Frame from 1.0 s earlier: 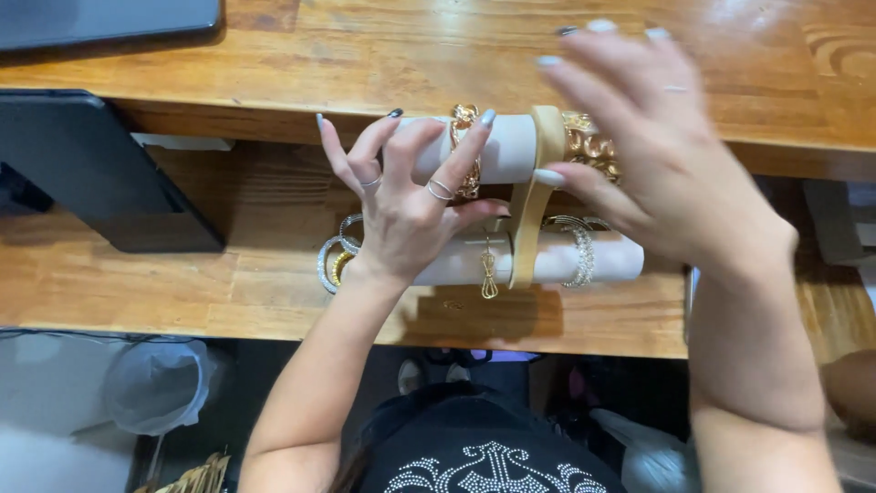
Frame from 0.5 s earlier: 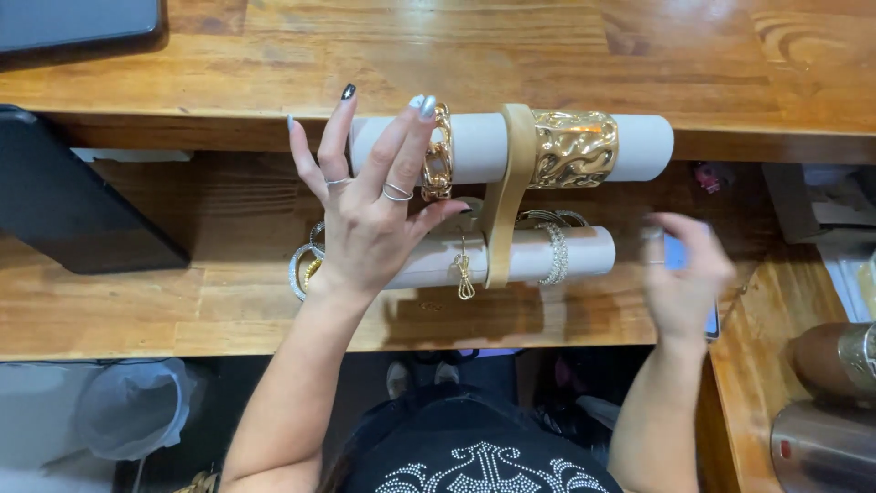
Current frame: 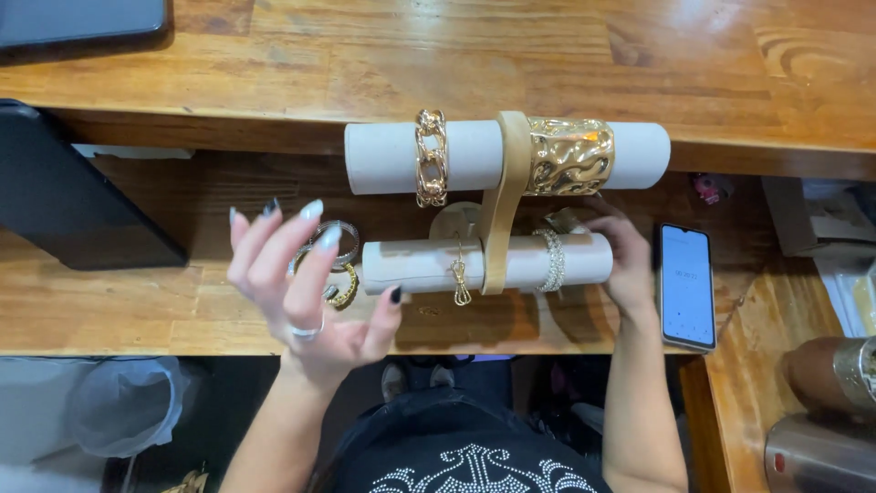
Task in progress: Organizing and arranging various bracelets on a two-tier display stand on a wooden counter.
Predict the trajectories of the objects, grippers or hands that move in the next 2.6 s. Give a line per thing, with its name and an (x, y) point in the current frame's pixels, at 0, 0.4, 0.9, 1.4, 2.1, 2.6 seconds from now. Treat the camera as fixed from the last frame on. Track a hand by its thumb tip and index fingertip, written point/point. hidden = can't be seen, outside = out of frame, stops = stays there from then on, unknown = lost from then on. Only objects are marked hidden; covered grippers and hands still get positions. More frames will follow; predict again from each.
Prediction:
gold multi-strand knot bracelet: (564, 223) (608, 265) (588, 267) (589, 266) (569, 263) (562, 258)
left hand: (390, 292)/(334, 247) (381, 296)/(342, 240) (403, 299)/(374, 243) (392, 295)/(379, 242) (354, 295)/(326, 239) (333, 300)/(323, 291)
right hand: (573, 251)/(581, 229) (614, 267)/(612, 277) (592, 240)/(605, 212) (559, 294)/(578, 229) (555, 296)/(567, 234) (555, 314)/(592, 248)

